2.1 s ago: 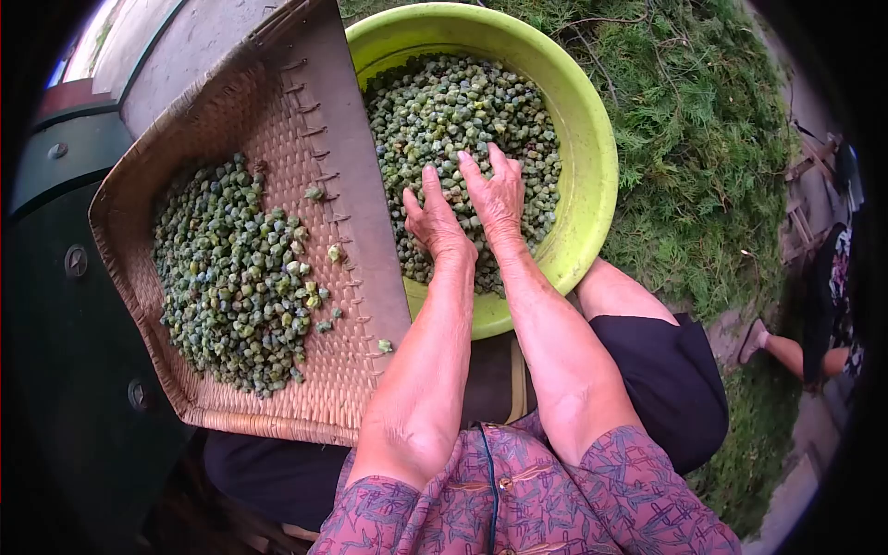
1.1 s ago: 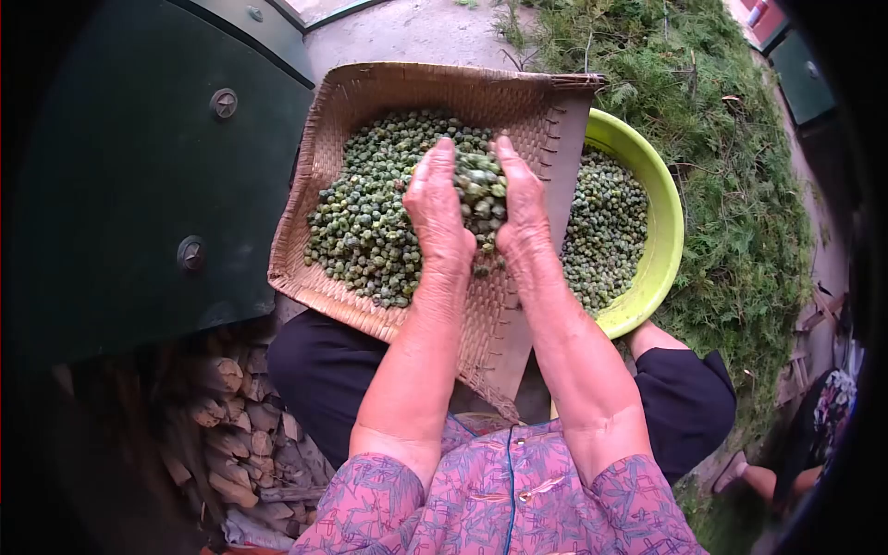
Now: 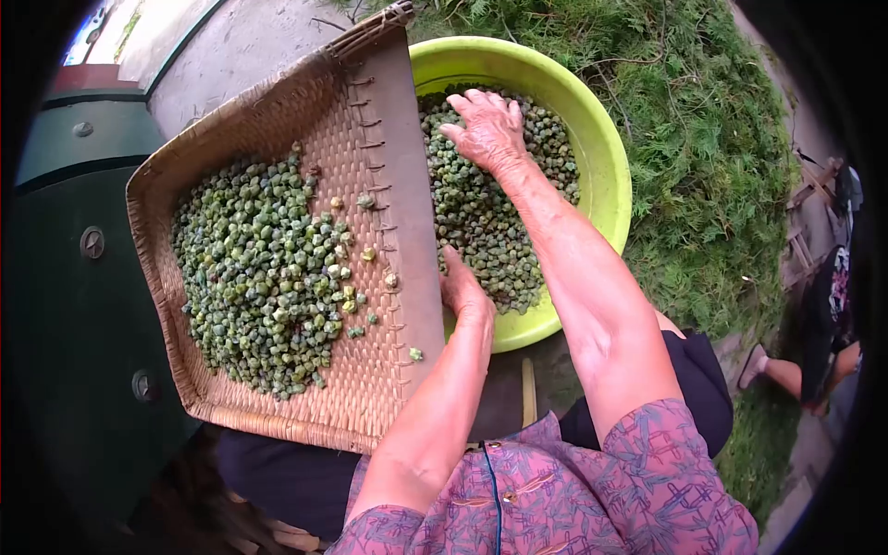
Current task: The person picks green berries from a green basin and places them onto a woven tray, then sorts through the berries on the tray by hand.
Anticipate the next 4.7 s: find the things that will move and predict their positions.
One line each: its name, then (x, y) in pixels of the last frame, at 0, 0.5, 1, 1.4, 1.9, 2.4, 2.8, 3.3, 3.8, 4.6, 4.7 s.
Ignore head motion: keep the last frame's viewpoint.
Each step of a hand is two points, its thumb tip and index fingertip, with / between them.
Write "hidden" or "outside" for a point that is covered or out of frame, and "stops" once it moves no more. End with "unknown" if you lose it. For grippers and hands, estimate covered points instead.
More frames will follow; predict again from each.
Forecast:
handful of green berries: hidden (486, 252) (512, 262) (470, 296) (194, 390) hidden hidden hidden hidden hidden hidden
handful of green berries: hidden hidden hidden hidden hidden hidden hidden (516, 271) (509, 267) (251, 373) (251, 374)
left hand: (449, 244)/(436, 254) (445, 231)/(451, 242) (486, 238)/(485, 231) (420, 271)/(426, 244) (159, 380)/(163, 356) (450, 285)/(445, 256) (488, 268)/(453, 274) (497, 251)/(456, 257) (490, 244)/(488, 239) (211, 363)/(201, 342) (209, 356)/(201, 336)
right hand: (442, 129)/(454, 104) (477, 208)/(492, 194) (522, 223)/(511, 212) (480, 242)/(459, 208) (139, 386)/(149, 363) (489, 174)/(491, 163) (545, 195)/(563, 180) (513, 227)/(538, 210) (514, 228)/(506, 226) (225, 347)/(224, 330) (240, 362)/(224, 344)

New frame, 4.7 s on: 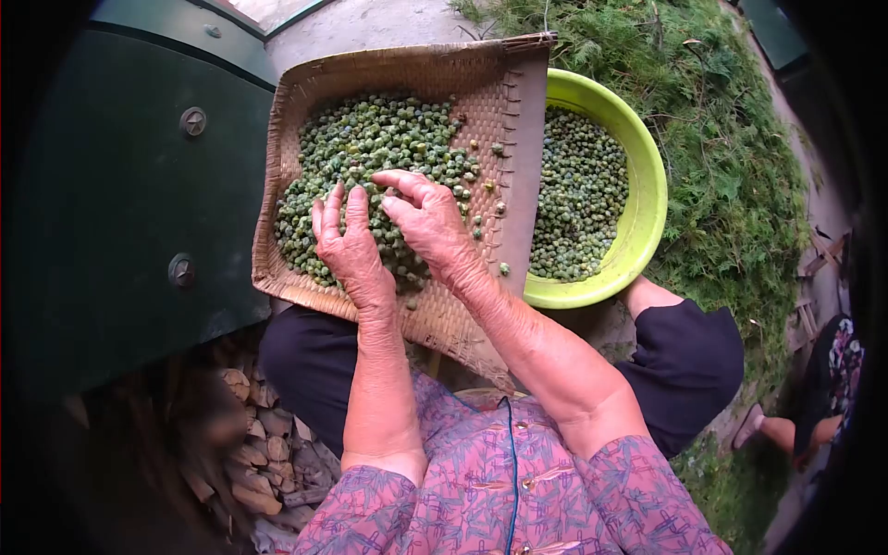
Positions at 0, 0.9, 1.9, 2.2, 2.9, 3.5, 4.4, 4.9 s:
handful of green berries: hidden hidden (577, 210) (600, 197) (341, 170) hidden hidden hidden
left hand: (357, 192)/(345, 184) (532, 191)/(496, 200) (573, 183)/(568, 184) (591, 173)/(587, 168) (255, 136)/(281, 139) (552, 186)/(558, 189) (556, 218)/(520, 231) (574, 212)/(567, 216)
right hand: (389, 202)/(376, 188) (613, 187)/(625, 190) (585, 189)/(575, 193) (617, 174)/(605, 170) (356, 105)/(353, 97) (618, 202)/(617, 203) (575, 216)/(591, 218) (583, 222)/(575, 221)

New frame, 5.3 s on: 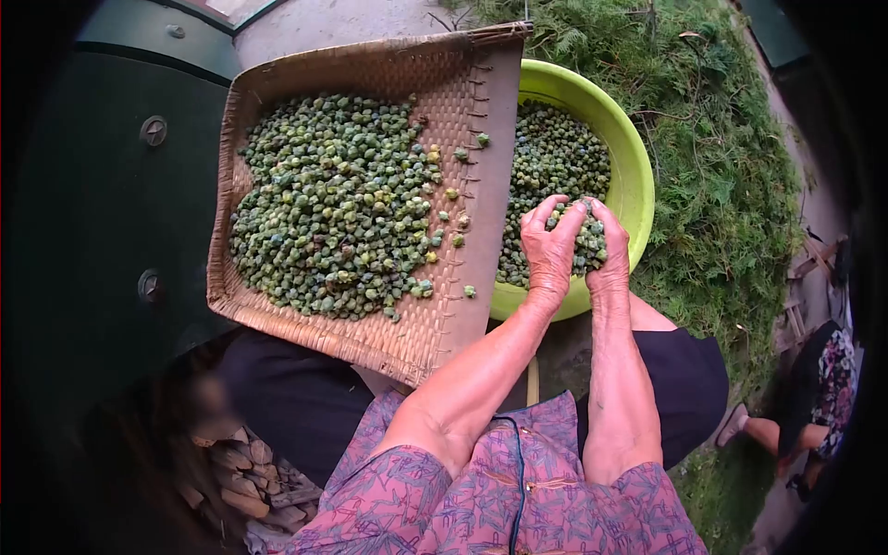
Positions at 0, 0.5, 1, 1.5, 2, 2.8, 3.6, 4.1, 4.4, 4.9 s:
handful of green berries: (587, 239) (300, 171) hidden hidden hidden hidden hidden hidden hidden hidden
handful of green berries: hidden hidden hidden hidden hidden (561, 241) (255, 282) hidden hidden hidden
left hand: (579, 210)/(566, 202) (219, 162)/(259, 145) (257, 181)/(262, 168) (510, 226)/(495, 228) (503, 201)/(489, 222) (553, 213)/(546, 209) (188, 262)/(212, 244) (505, 217)/(499, 199) (547, 228)/(523, 233) (527, 248)/(492, 251)
right hand: (598, 202)/(586, 196) (318, 94)/(332, 110) (481, 133)/(468, 130) (600, 192)/(603, 184) (551, 156)/(566, 148) (571, 213)/(564, 207) (213, 234)/(219, 221) (553, 151)/(547, 144) (589, 196)/(591, 194) (559, 219)/(577, 217)

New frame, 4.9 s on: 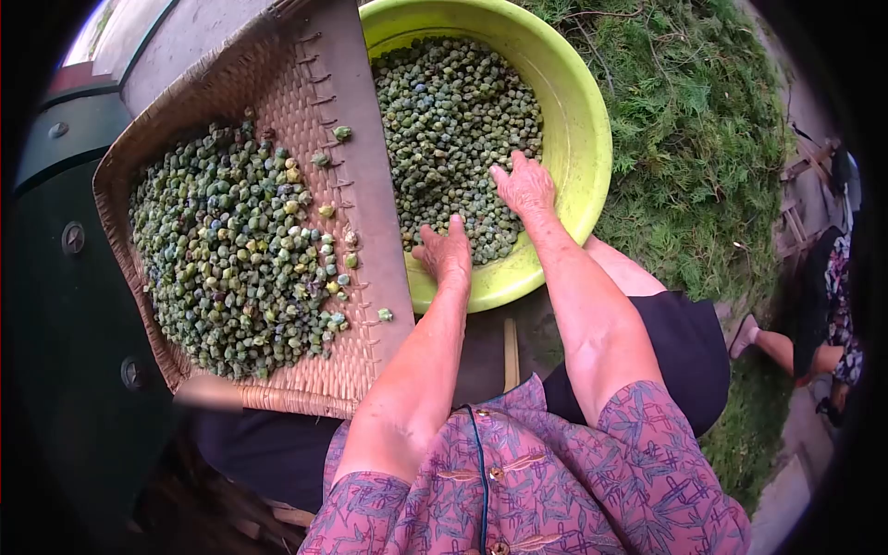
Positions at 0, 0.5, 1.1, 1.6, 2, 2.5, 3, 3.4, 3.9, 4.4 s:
woven tray: (261, 229) (261, 229) (261, 229) (261, 229) (261, 229) (261, 229) (230, 229) (255, 232) (247, 240) (245, 248)
handful of green berries: hidden (483, 226) (502, 213) (148, 290) hidden hidden hidden hidden hidden hidden
single green berry: hidden hidden hidden hidden hidden hidden hidden (235, 391) (258, 337) hidden
left hand: (458, 218)/(422, 228) (455, 196)/(442, 208) (470, 179)/(458, 168) (87, 328)/(115, 271) (110, 349)/(122, 311) (249, 376)/(231, 361) (222, 526)/(208, 520) (240, 399)/(241, 390) (263, 341)/(256, 335) (262, 334)/(261, 336)
right hand: (492, 170)/(516, 160) (478, 183)/(482, 186) (501, 162)/(485, 155) (102, 244)/(136, 214) (107, 340)/(114, 308) (274, 345)/(265, 318) (343, 420)/(311, 407) (366, 406)/(321, 387) (363, 406)/(324, 383) (358, 400)/(325, 380)

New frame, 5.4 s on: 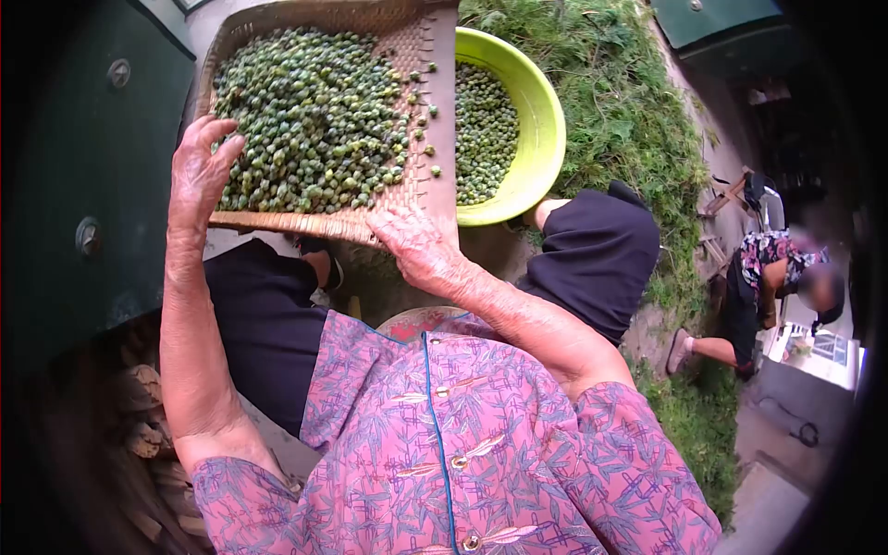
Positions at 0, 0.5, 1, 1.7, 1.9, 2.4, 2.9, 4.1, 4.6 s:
left hand: (235, 139)/(228, 123) (187, 173)/(181, 157) (184, 181)/(182, 171) (182, 184)/(181, 173) (188, 185)/(183, 165) (310, 108)/(277, 78) (304, 98)/(276, 70) (301, 97)/(280, 75) (378, 145)/(373, 126)
right hand: (398, 247)/(372, 218) (414, 245)/(382, 212) (423, 244)/(401, 213) (398, 256)/(406, 234) (405, 228)/(401, 215) (413, 174)/(407, 170) (382, 142)/(362, 134) (451, 77)/(446, 70) (487, 28)/(479, 23)

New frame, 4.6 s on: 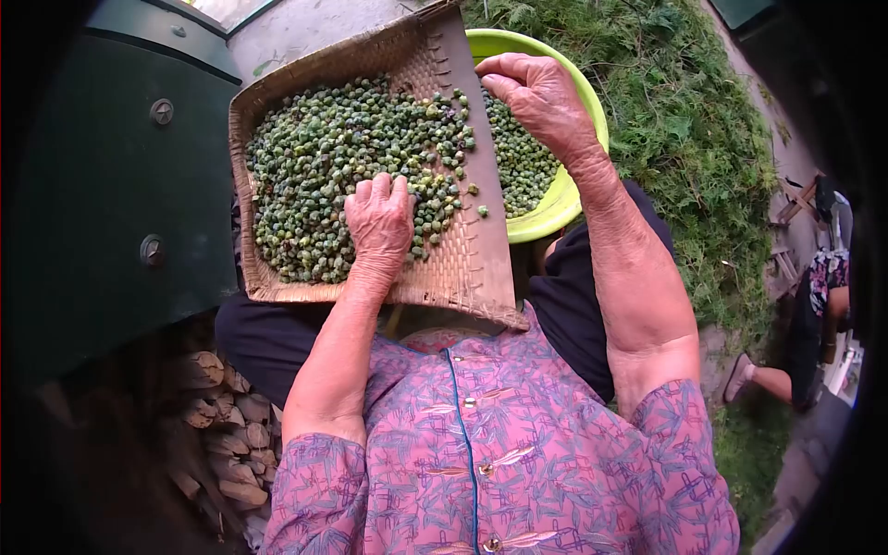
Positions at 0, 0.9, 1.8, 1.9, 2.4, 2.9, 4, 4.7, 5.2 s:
left hand: (409, 201)/(401, 184) (466, 192)/(467, 165) (416, 180)/(413, 175) (422, 175)/(417, 171) (428, 174)/(423, 171) (432, 173)/(425, 173) (419, 157)/(420, 152) (410, 334)/(413, 322) (407, 216)/(410, 216)
right hand: (485, 79)/(479, 70) (488, 54)/(477, 53) (484, 52)/(474, 53) (485, 49)/(476, 50) (474, 66)/(463, 58) (465, 74)/(456, 64) (443, 154)/(429, 137) (452, 128)/(447, 117) (447, 117)/(441, 112)

